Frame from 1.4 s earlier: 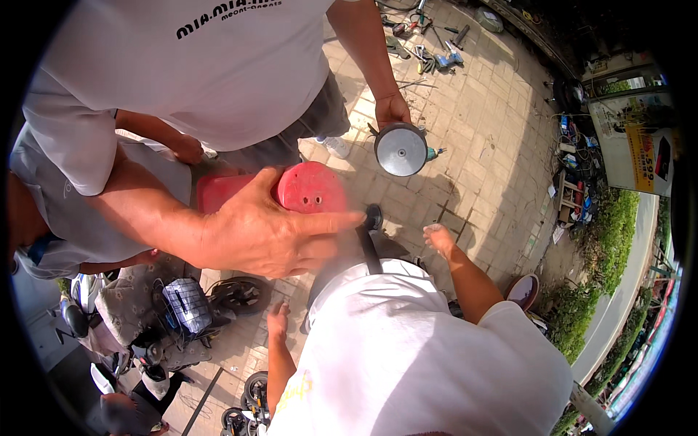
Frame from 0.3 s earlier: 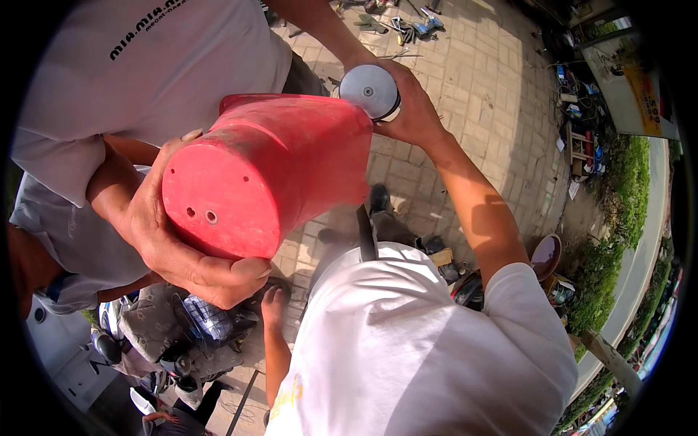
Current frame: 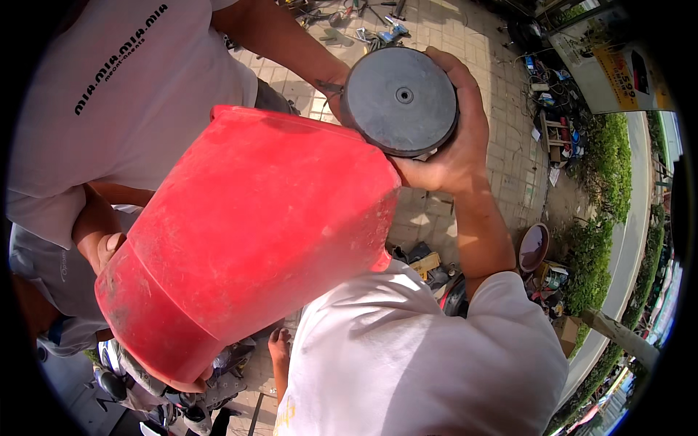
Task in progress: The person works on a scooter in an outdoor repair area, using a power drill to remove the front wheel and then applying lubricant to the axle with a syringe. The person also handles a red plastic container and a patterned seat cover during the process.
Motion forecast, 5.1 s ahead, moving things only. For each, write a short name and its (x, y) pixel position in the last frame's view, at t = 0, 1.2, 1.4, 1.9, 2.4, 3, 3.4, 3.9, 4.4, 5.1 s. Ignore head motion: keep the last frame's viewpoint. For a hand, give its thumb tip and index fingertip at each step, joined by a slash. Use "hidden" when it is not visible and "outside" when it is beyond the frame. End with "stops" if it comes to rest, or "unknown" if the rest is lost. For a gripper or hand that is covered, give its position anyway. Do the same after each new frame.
red cylinder with round grey cap: (400, 104) (444, 114) (425, 120) (525, 158) (548, 211) (559, 150) (551, 92) (536, 48) (531, 23) outside
left hand: (283, 329)/(281, 326) (274, 308)/(270, 303) (279, 308)/(276, 302) (274, 294)/(276, 292) (294, 227)/(293, 223) (381, 151)/(373, 150) (581, 85)/(583, 57) (559, 35)/(559, 22) (556, 11)/(552, 0) outside
right hand: (376, 153)/(424, 58) (458, 163)/(518, 71) (439, 162)/(500, 73) (604, 230)/(601, 170) (596, 269)/(610, 237) (623, 175)/(611, 147) (602, 84)/(585, 78) (578, 34)/(565, 33) (564, 6)/(555, 4) outside

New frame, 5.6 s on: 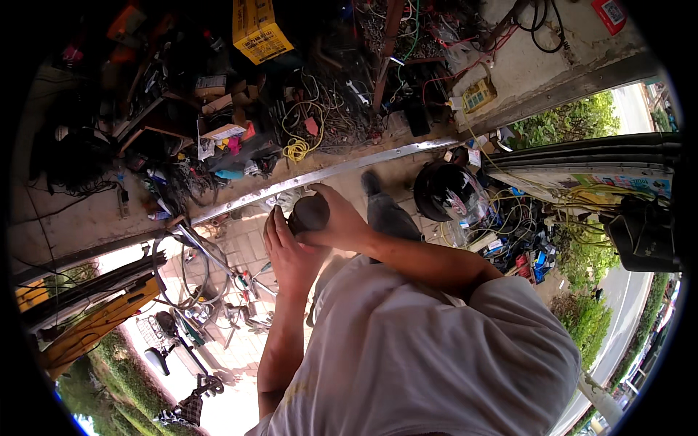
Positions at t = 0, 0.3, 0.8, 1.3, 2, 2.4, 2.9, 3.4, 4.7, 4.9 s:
red cylinder with round grey cap: (310, 215) (312, 181) (281, 183) (309, 192) (341, 169) (348, 158) (340, 154) (343, 154) (289, 271) (297, 310)
small metal screw: hidden hidden hidden hidden (383, 103) (343, 126) (331, 127) (335, 134) hidden hidden
left hand: (321, 234)/(279, 209) (334, 190)/(293, 159) (311, 158)/(269, 143) (337, 170)/(278, 146) (351, 151)/(292, 116) (349, 145)/(300, 108) (337, 148)/(286, 114) (342, 157)/(294, 120) (253, 288)/(252, 288) (271, 339)/(273, 339)
right hand: (304, 238)/(315, 185) (311, 176)/(311, 134) (413, 59)/(414, 56) (399, 50)/(398, 42) (392, 104)/(386, 97) (357, 129)/(346, 116) (347, 128)/(337, 119) (349, 132)/(336, 124) (339, 119)/(356, 130) (353, 130)/(368, 136)

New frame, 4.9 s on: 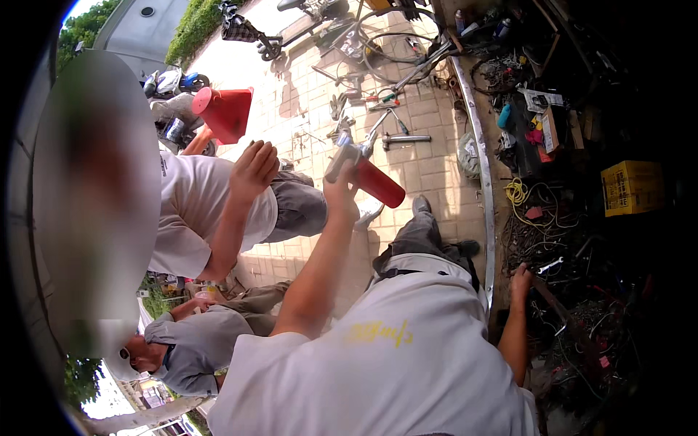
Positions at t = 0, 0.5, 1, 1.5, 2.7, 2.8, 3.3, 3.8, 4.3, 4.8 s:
red cylinder with round grey cap: (369, 178) (358, 163) (331, 171) (221, 137) hidden hidden hidden hidden hidden hidden
left hand: (348, 165)/(344, 160) (308, 157)/(311, 148) (292, 154)/(297, 140) (350, 202)/(354, 210) (344, 153)/(353, 160) (328, 179)/(333, 190) (349, 229)/(351, 235) (322, 219)/(326, 227) (301, 187)/(305, 192) (276, 152)/(281, 155)
right hand: (523, 262)/(513, 273) (540, 275)/(537, 282) (525, 265)/(514, 275) (491, 224)/(495, 228) (480, 196)/(486, 197) (504, 204)/(510, 207) (462, 149)/(464, 157) (433, 135)/(438, 142) (385, 102)/(393, 106) (326, 60)/(331, 63)

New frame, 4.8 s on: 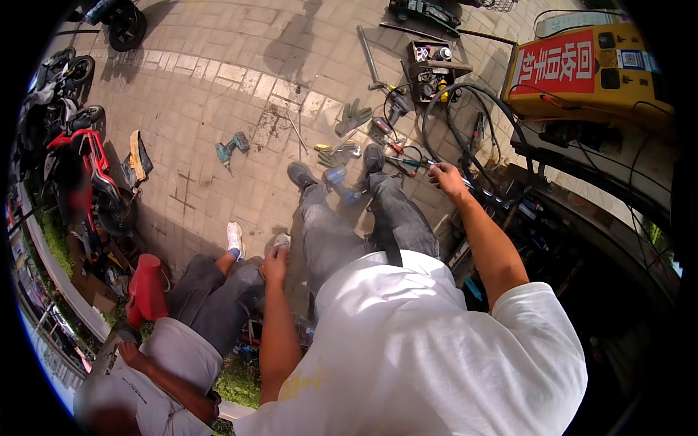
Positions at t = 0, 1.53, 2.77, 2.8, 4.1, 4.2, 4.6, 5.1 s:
blue cordless impact wrench: (341, 185) (341, 185) (337, 184) (337, 185) (316, 53) (318, 45) outside (128, 0)
left hand: (284, 246)/(287, 248) (243, 207)/(245, 212) (340, 192)/(341, 190) (339, 193)/(340, 191) (168, 177)/(173, 179) (166, 179)/(171, 183) (139, 109)/(147, 114) outside
right hand: (430, 165)/(429, 171) (402, 262)/(401, 267) (343, 237)/(339, 237) (343, 238)/(339, 237) (310, 61)/(320, 61) (314, 53)/(325, 54) (267, 3)/(278, 3) outside

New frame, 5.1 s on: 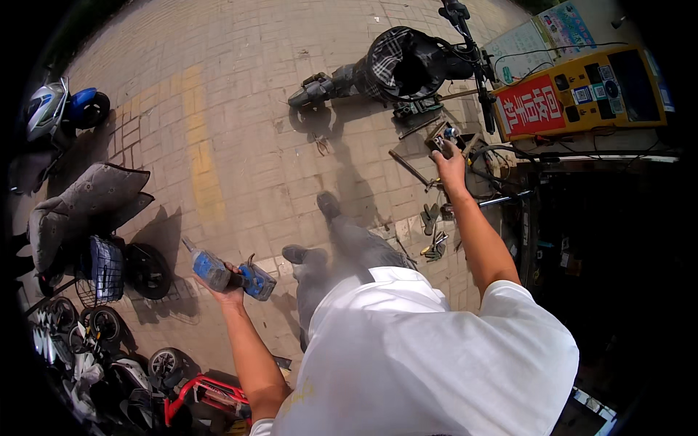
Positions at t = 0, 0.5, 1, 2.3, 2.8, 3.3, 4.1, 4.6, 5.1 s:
blue cordless impact wrench: (231, 276) (265, 346) (278, 323) (194, 318) (155, 286) (172, 313) (193, 300) (190, 284) (187, 284)
small black scooter with plaid basket: (399, 68) (384, 59) (390, 51) (422, 51) stops
left hand: (195, 276)/(222, 264) (261, 346)/(283, 346) (261, 319)/(281, 310) (180, 312)/(196, 305) (145, 288)/(159, 283) (157, 340)/(171, 337) (177, 289)/(180, 291) (177, 282)/(174, 283) (178, 288)/(177, 289)
right hand: (437, 155)/(447, 145) (462, 110)/(465, 118) (456, 31)/(451, 39) (232, 252)/(229, 240) (166, 297)/(164, 289) (174, 321)/(171, 309) (195, 303)/(189, 295) (189, 289)/(182, 282) (187, 288)/(181, 282)

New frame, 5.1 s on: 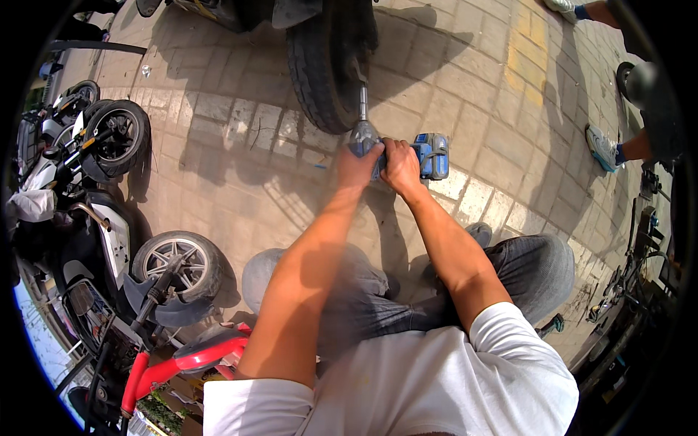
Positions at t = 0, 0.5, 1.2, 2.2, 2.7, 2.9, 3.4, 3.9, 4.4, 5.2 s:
blue cordless impact wrench: (397, 156) (396, 155) (396, 156) (391, 159) (392, 162) (391, 163) (391, 165) (394, 172) (456, 158) (457, 156)
left hand: (384, 145)/(360, 147) (382, 145)/(362, 145) (365, 130)/(372, 137) (364, 136)/(367, 141) (359, 139)/(365, 142) (354, 139)/(361, 141) (354, 140)/(362, 143) (363, 150)/(368, 155) (386, 147)/(383, 148) (331, 72)/(284, 68)
right hand: (387, 163)/(386, 141) (388, 161)/(386, 141) (387, 162)/(387, 139) (382, 167)/(382, 146) (378, 169)/(378, 152) (374, 169)/(375, 151) (373, 171)/(375, 151) (384, 178)/(383, 155) (447, 155)/(451, 141) (357, 84)/(353, 93)

